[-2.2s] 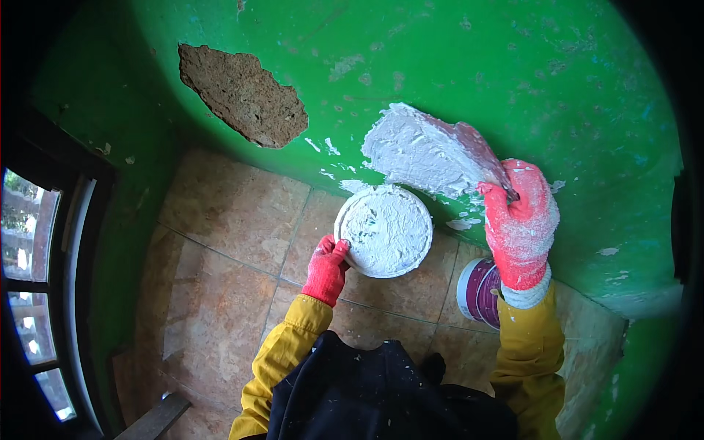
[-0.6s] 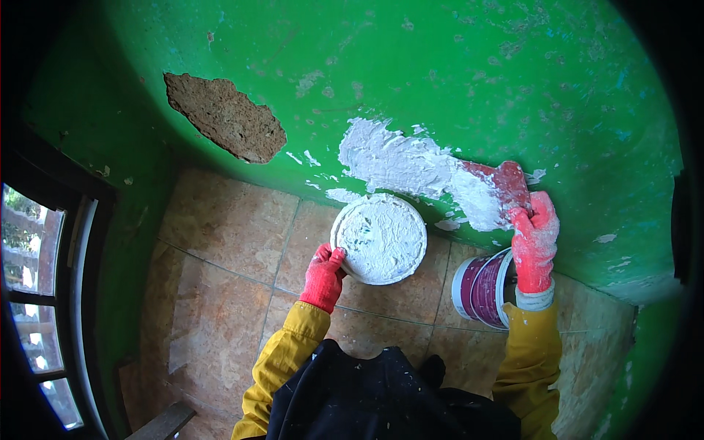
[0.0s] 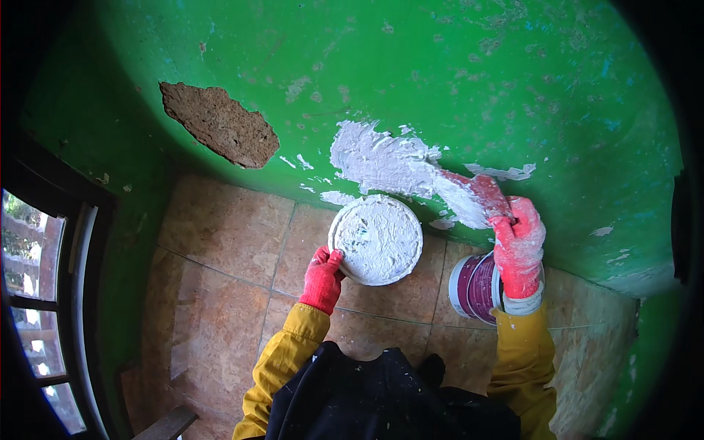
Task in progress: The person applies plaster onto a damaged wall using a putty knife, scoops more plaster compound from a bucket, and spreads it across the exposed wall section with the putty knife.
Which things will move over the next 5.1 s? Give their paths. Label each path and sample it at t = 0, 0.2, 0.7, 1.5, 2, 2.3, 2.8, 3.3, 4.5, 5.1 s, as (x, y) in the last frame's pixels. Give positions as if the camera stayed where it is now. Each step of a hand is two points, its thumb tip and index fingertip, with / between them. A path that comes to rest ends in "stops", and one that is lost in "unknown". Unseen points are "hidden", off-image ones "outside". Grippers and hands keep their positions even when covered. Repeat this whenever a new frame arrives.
round white plaster-covered lid: (375, 240) (377, 240) (375, 240) (372, 240) (339, 254) (299, 255) (278, 275) (296, 276) (286, 263) (266, 253)
wide red putty knife: (471, 198) (462, 191) (465, 185) (454, 174) (417, 186) (355, 229) (343, 249) (347, 264) (367, 320) (369, 293)
right hand: (500, 218)/(504, 210) (490, 219)/(496, 211) (497, 220)/(504, 213) (482, 216)/(489, 207) (456, 239)/(463, 230) (393, 261)/(402, 257) (384, 250)/(387, 239) (387, 261)/(391, 249) (396, 305)/(397, 296) (400, 286)/(401, 279)

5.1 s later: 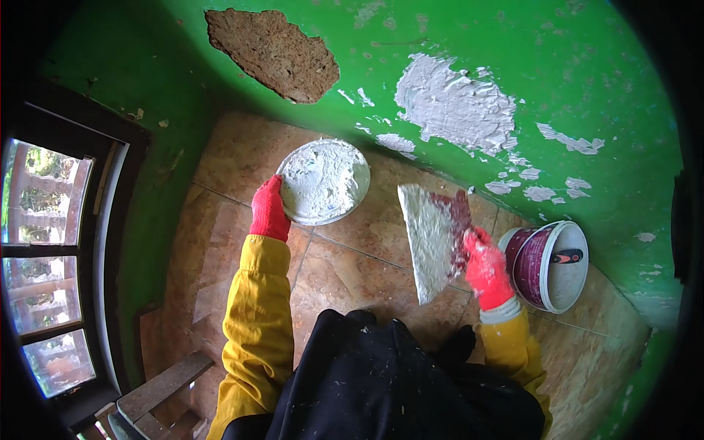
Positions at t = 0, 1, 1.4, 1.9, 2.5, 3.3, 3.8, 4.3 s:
round white plaster-covered lid: (322, 181) (304, 174) (320, 166) (322, 164) (305, 175) (383, 206) (386, 208) (420, 217)
wide red putty knife: (435, 239) (351, 137) (365, 122) (371, 118) (346, 121) (408, 177) (407, 188) (461, 206)
left hand: (274, 176)/(285, 176) (236, 147)/(252, 143) (241, 149)/(257, 141) (237, 150)/(255, 140) (228, 159)/(249, 148) (331, 196)/(343, 188) (345, 195)/(353, 191) (388, 190)/(390, 189)
right hand: (470, 235)/(471, 228) (416, 94)/(399, 99) (419, 218)/(400, 194) (386, 261)/(374, 247) (513, 352)/(517, 350) (512, 283)/(508, 274) (498, 195)/(498, 189) (489, 211)/(489, 209)

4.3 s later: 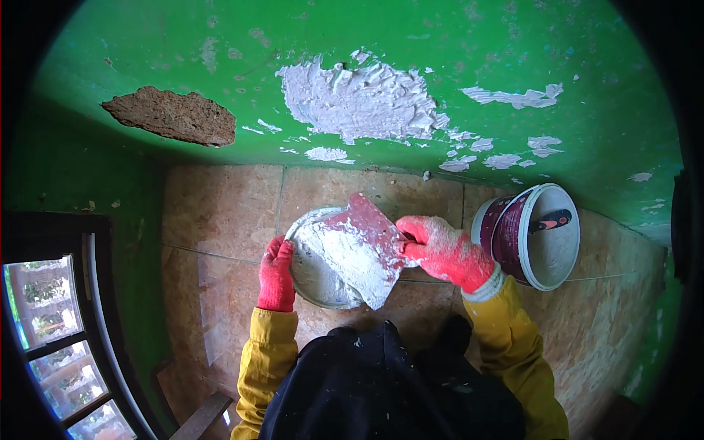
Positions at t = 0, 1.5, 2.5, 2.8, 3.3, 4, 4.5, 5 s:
round white plaster-covered lid: (332, 258) (357, 268) (314, 275) (317, 273) (312, 274) (289, 280) (203, 297) (108, 278)
wide red putty knife: (361, 249) (426, 241) (443, 218) (446, 221) (443, 222) (399, 214) (304, 292) (118, 311)
left hand: (286, 243)/(292, 238) (303, 238)/(312, 237) (265, 260)/(280, 257) (267, 260)/(281, 257) (262, 262)/(276, 258) (235, 273)/(247, 268) (172, 325)/(176, 318) (113, 319)/(114, 304)
right hand: (401, 244)/(402, 240) (453, 255)/(456, 240) (468, 233)/(465, 232) (472, 236)/(470, 233) (470, 241)/(470, 236) (429, 231)/(426, 226) (376, 309)/(365, 277) (137, 354)/(114, 282)

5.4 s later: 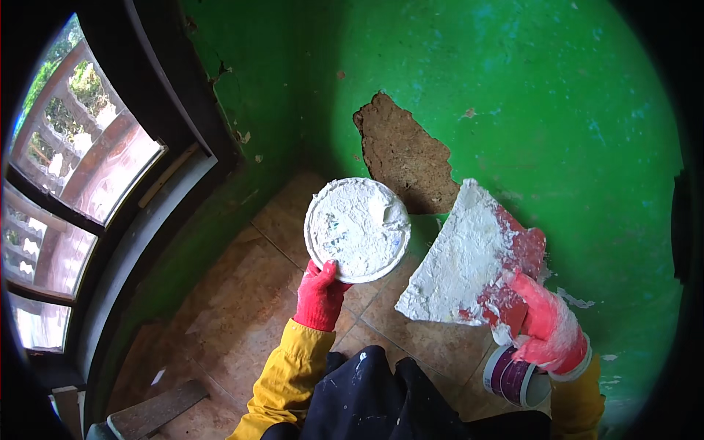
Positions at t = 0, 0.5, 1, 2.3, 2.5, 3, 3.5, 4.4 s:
round white plaster-covered lid: (357, 230) (318, 219) (329, 216) (318, 217) (314, 223) (318, 221) (312, 220) (314, 217)
wide red putty knife: (473, 262) (360, 240) (340, 222) (341, 192) (341, 189) (341, 189) (339, 189) (358, 231)
left hand: (334, 264)/(335, 243) (302, 253)/(303, 233) (321, 245)/(318, 233) (316, 236)/(314, 234) (313, 239)/(312, 238) (316, 237)/(315, 233) (309, 237)/(309, 235) (305, 242)/(302, 235)
right hand: (508, 346)/(506, 281) (404, 291)/(400, 250) (348, 249)/(355, 244) (350, 196)/(357, 196) (347, 189)/(356, 187) (349, 183)/(361, 179) (350, 186)/(356, 183) (363, 221)/(377, 219)

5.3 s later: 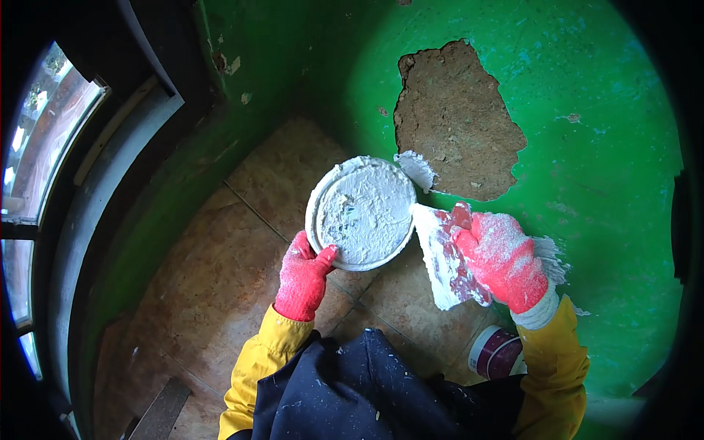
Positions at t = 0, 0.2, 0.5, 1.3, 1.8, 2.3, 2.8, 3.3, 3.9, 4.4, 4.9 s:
round white plaster-covered lid: (361, 213) (358, 214) (361, 210) (378, 229) (388, 241) (396, 222) (420, 267) (392, 239) (404, 242) (391, 249) (364, 248)
wide red putty knife: (450, 253) (449, 251) (454, 251) (466, 241) (462, 244) (480, 283) (471, 275) (457, 259) (476, 234) (468, 238) (484, 241)
left hand: (334, 246)/(329, 231) (330, 245)/(323, 226) (331, 245)/(324, 224) (346, 255)/(339, 241) (357, 253)/(350, 237) (360, 251)/(352, 222) (392, 290)/(385, 267) (366, 271)/(361, 253) (370, 281)/(366, 257) (346, 292)/(345, 260) (313, 294)/(317, 260)
right hand: (461, 235)/(467, 230) (467, 228)/(470, 231) (470, 245)/(475, 238) (500, 212)/(489, 212) (504, 220)/(494, 210) (512, 263)/(501, 257) (507, 263)/(494, 249) (506, 259)/(496, 245) (485, 282)/(500, 261) (470, 290)/(480, 265) (496, 295)/(502, 273)

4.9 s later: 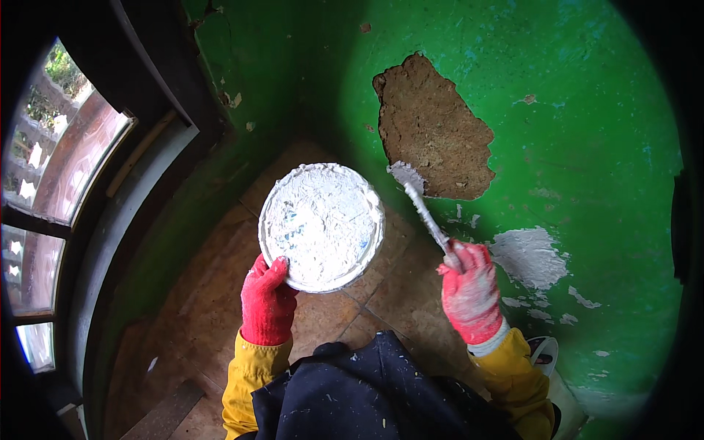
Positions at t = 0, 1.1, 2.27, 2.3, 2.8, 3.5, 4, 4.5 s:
round white plaster-covered lid: (321, 228) (345, 282) (325, 251) (324, 249) (342, 265) (341, 258) (331, 250) (321, 249)
wide red putty knife: (427, 218) (431, 255) (426, 310) (431, 312) (486, 260) (458, 267) (436, 304) (427, 338)
left hand: (280, 260)/(288, 239) (286, 245)/(304, 240) (278, 237)/(296, 238) (276, 236)/(293, 237) (284, 219)/(297, 214) (303, 206)/(309, 200) (297, 207)/(303, 189) (294, 183)/(298, 180)
right hand: (448, 267)/(448, 245) (462, 232)/(458, 210) (457, 281)/(452, 260) (462, 281)/(457, 260) (525, 240)/(523, 207) (486, 256)/(493, 241) (459, 289)/(466, 271) (462, 296)/(464, 273)

